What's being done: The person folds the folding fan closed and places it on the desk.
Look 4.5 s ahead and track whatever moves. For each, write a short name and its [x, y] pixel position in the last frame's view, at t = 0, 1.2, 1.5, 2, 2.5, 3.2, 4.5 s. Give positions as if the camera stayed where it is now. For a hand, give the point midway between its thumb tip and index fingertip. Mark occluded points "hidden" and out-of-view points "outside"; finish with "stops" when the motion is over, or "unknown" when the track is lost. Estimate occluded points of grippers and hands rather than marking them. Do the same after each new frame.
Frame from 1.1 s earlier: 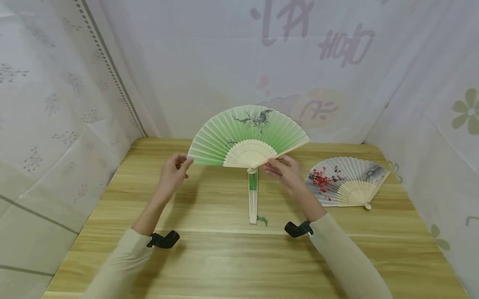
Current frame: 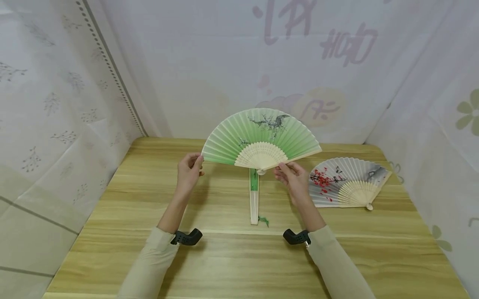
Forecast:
left hand: [196, 157] [195, 154] [195, 152] [195, 150] [195, 147] [196, 145] [199, 143]

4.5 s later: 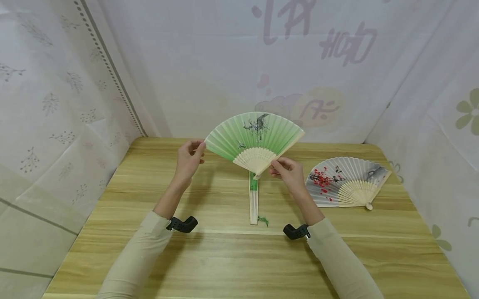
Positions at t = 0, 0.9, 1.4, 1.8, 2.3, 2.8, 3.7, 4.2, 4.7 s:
green folding fan with tree painting: [255, 142] [254, 144] [254, 146] [252, 147] [250, 148] [251, 148] [252, 150] stops
left hand: [198, 143] [201, 143] [203, 142] [205, 141] [206, 140] [208, 139] [213, 136] [214, 137] [219, 135]
right hand: [266, 162] [264, 164] [263, 164] [262, 164] [259, 166] [259, 166] [259, 168] stops

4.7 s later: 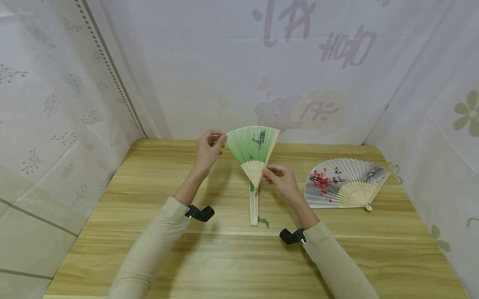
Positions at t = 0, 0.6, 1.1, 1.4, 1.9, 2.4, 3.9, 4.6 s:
right hand: [257, 171] [255, 172] [254, 173] [254, 173] [252, 172] [251, 173] [248, 174] [248, 175]

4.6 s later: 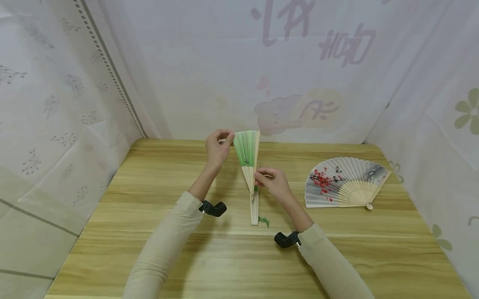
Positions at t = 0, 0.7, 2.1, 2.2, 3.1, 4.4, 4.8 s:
left hand: [227, 135] [228, 133] [228, 136] [228, 135] [236, 147] [241, 157] [240, 159]

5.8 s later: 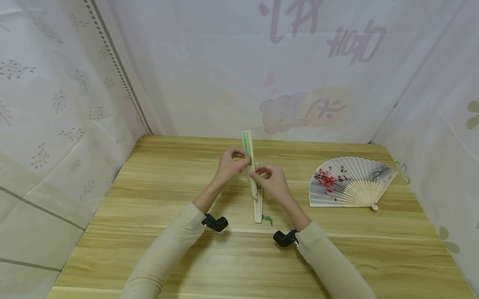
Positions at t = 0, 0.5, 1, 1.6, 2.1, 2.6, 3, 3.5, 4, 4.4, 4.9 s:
green folding fan with tree painting: [250, 163] [251, 163] [250, 168] [246, 174] [238, 180] [229, 185] [224, 187] [218, 189] stops
left hand: [242, 157] [242, 163] [240, 170] [236, 177] [228, 182] [219, 187] [213, 188] [208, 190] [206, 191] [210, 188] [230, 184]
right hand: [246, 174] [248, 172] [246, 175] [241, 179] [234, 183] [226, 188] [220, 189] [215, 191] [214, 192] [224, 185] [250, 177]

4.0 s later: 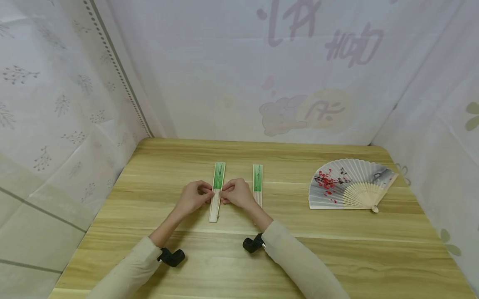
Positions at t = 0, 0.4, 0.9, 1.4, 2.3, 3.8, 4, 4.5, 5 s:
left hand: [206, 193] [209, 190] [229, 186] [248, 185] [275, 188] [305, 208] stops
right hand: [213, 194] [224, 187] [249, 179] [276, 171] [305, 177] [381, 189] [386, 191] [384, 192] [379, 193]

